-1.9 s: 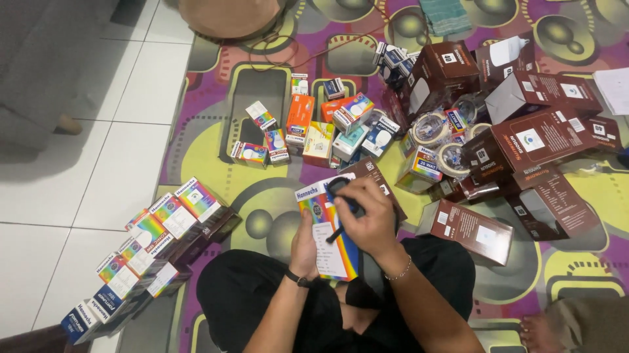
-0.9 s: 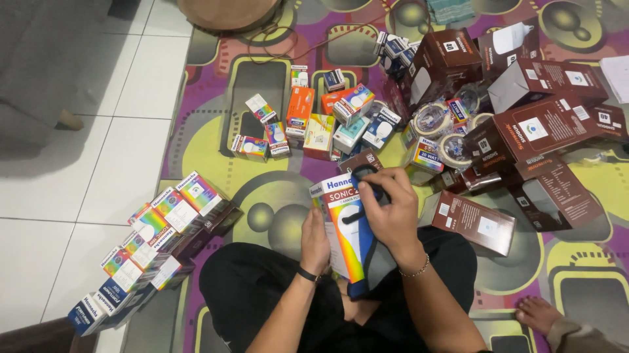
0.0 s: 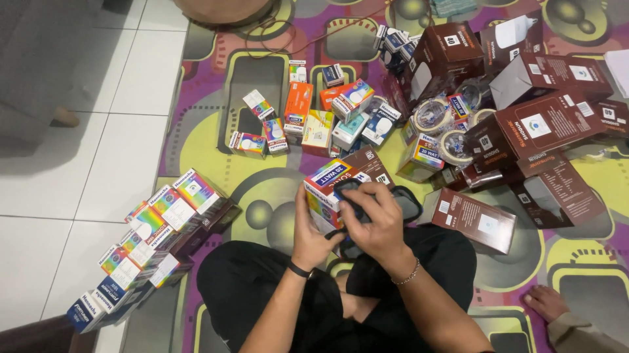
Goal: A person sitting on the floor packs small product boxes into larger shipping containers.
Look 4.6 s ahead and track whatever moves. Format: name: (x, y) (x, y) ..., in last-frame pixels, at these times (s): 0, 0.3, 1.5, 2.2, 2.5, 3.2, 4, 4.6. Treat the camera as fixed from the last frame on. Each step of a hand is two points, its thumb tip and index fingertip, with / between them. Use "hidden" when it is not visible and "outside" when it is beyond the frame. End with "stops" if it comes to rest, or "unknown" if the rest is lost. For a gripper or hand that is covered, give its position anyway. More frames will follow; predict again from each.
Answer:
rainbow Hannochs Sonic 20W bulb box: (331, 196) (340, 194) (325, 195) (275, 185) (197, 190) (128, 215) (129, 214) (137, 216)
blue and grey cloth: (359, 211) (365, 231) (351, 229) (316, 237) (263, 235) (205, 239) (196, 230) (311, 201)
left hand: (353, 234)/(305, 182) (351, 230)/(320, 175) (334, 223)/(310, 171) (268, 188)/(249, 179) (194, 202)/(179, 193) (134, 224)/(121, 225) (132, 228)/(114, 218) (242, 186)/(235, 173)
right hand: (342, 201)/(343, 194) (356, 181)/(357, 181) (324, 189)/(324, 187) (305, 182)/(300, 174) (232, 183)/(228, 178) (156, 201)/(150, 198) (154, 191)/(146, 188) (311, 149)/(308, 145)

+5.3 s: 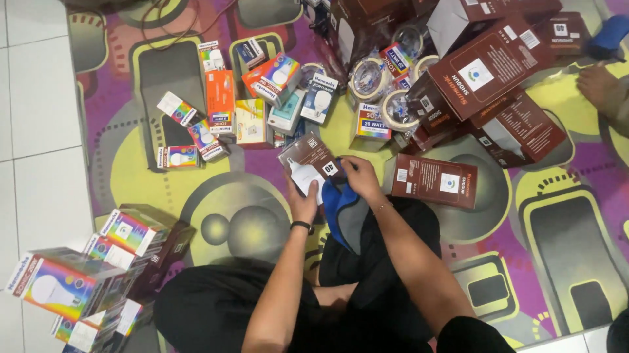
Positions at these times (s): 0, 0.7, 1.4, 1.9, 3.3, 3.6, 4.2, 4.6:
blue and grey cloth: (344, 211) (319, 221) (301, 245) (321, 243) (320, 238) (304, 243) (308, 233) (300, 237)
maroon Sunsonic Shogun bulb box: (313, 169) (289, 165) (276, 223) (266, 214) (278, 217) (263, 218) (286, 217) (275, 208)
left hand: (317, 181)/(286, 172) (277, 183)/(247, 146) (283, 230)/(238, 189) (242, 235)/(223, 205) (265, 235)/(248, 199) (266, 221)/(224, 188) (294, 227)/(251, 193) (286, 230)/(239, 202)
right hand: (342, 161)/(338, 158) (336, 147)/(329, 148) (274, 175)/(271, 168) (301, 175)/(295, 169) (301, 176)/(292, 156) (292, 211)/(282, 194) (293, 185)/(286, 174) (295, 186)/(285, 178)

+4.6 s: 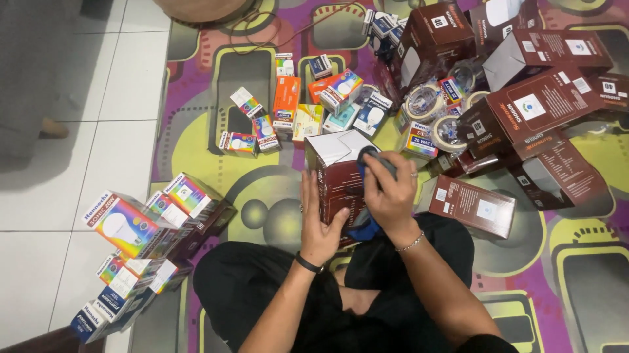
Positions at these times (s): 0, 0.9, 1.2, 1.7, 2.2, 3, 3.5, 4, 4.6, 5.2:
blue and grey cloth: (365, 211) (352, 211) (370, 204) (355, 195) (341, 199) (374, 216) (357, 213) (351, 222) (362, 205) (352, 209)
maroon Sunsonic Shogun bulb box: (342, 184) (330, 179) (332, 177) (335, 179) (342, 178) (340, 190) (334, 192) (337, 206) (343, 191) (334, 192)
left hand: (345, 207)/(313, 171) (336, 206)/(300, 170) (337, 212)/(282, 171) (346, 209)/(308, 163) (348, 211)/(315, 176) (348, 218)/(316, 188) (336, 216)/(308, 171) (342, 228)/(318, 185) (340, 214)/(316, 174) (336, 218)/(315, 174)
right hand: (370, 165)/(364, 155) (356, 166)/(355, 158) (381, 149)/(376, 148) (343, 172)/(345, 169) (326, 177)/(327, 176) (364, 153)/(364, 151) (348, 173)/(350, 171) (334, 188)/(342, 187) (326, 195)/(325, 187) (333, 195)/(333, 192)

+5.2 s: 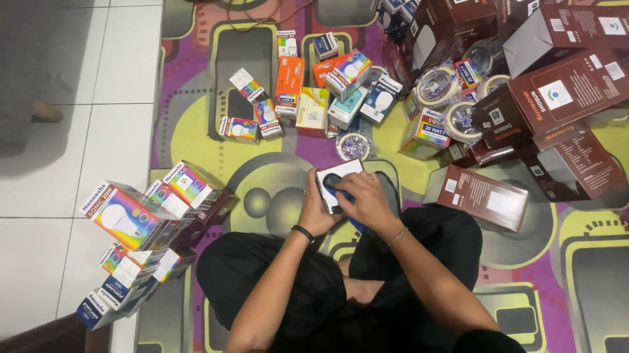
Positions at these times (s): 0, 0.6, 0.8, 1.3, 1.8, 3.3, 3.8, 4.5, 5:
blue and grey cloth: (359, 206) (361, 220) (358, 213) (382, 194) (374, 192) (388, 193) (367, 191) (333, 192) (358, 188)
maroon Sunsonic Shogun bulb box: (340, 187) (337, 197) (332, 195) (336, 191) (344, 188) (356, 210) (343, 202) (341, 205) (337, 206)
left hand: (342, 215)/(320, 169) (342, 221)/(320, 175) (341, 219)/(314, 172) (342, 223)/(314, 173) (345, 220)/(316, 172) (341, 202)/(340, 188) (337, 203)/(333, 187) (334, 205)/(312, 169) (332, 206)/(310, 169)
right hand: (338, 191)/(339, 187) (349, 178)/(351, 173) (337, 183)/(337, 178) (332, 190)/(330, 187) (326, 195)/(323, 189) (388, 158)/(388, 153) (363, 179)/(361, 173) (334, 201)/(330, 198) (353, 177)/(354, 174)

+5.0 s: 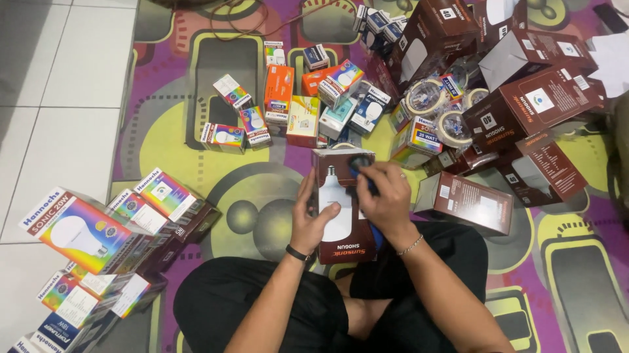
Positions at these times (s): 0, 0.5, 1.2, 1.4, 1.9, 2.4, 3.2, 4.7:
blue and grey cloth: (367, 186) (372, 190) (370, 198) (363, 200) (362, 207) (360, 212) (358, 213) (363, 217)
maroon Sunsonic Shogun bulb box: (344, 206) (352, 212) (331, 202) (339, 206) (339, 208) (343, 214) (338, 204) (326, 179)
left hand: (340, 205)/(311, 168) (349, 212)/(323, 174) (321, 198)/(296, 167) (334, 204)/(307, 169) (332, 204)/(306, 172) (344, 214)/(319, 180) (331, 207)/(307, 174) (295, 192)/(283, 169)
right hand: (361, 174)/(361, 171) (366, 161)/(365, 158) (328, 197)/(327, 193) (354, 162)/(354, 159) (350, 163)/(352, 160) (348, 159)/(348, 157) (349, 163)/(348, 161) (369, 168)/(367, 165)

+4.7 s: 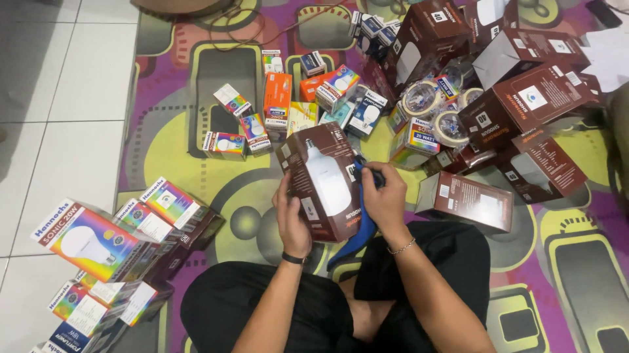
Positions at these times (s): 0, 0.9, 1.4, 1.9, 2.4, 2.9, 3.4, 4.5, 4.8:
blue and grey cloth: (363, 218) (361, 217) (338, 194) (349, 197) (385, 211) (367, 207) (349, 197) (355, 208) (373, 197)
maroon Sunsonic Shogun bulb box: (324, 182) (324, 190) (329, 193) (347, 201) (349, 190) (342, 193) (340, 194) (344, 194) (347, 196)
left hand: (295, 196)/(283, 174) (309, 196)/(303, 174) (317, 196)/(292, 172) (337, 209)/(310, 177) (327, 195)/(316, 170) (315, 194)/(309, 179) (308, 197)/(311, 180) (321, 207)/(298, 175) (341, 212)/(307, 176)
right hand: (366, 169)/(364, 167) (351, 187)/(353, 183) (330, 192)/(328, 188) (334, 177)/(335, 174) (375, 155)/(375, 151) (356, 197)/(355, 192) (339, 201)/(334, 186) (350, 218)/(348, 208) (359, 165)/(359, 156)

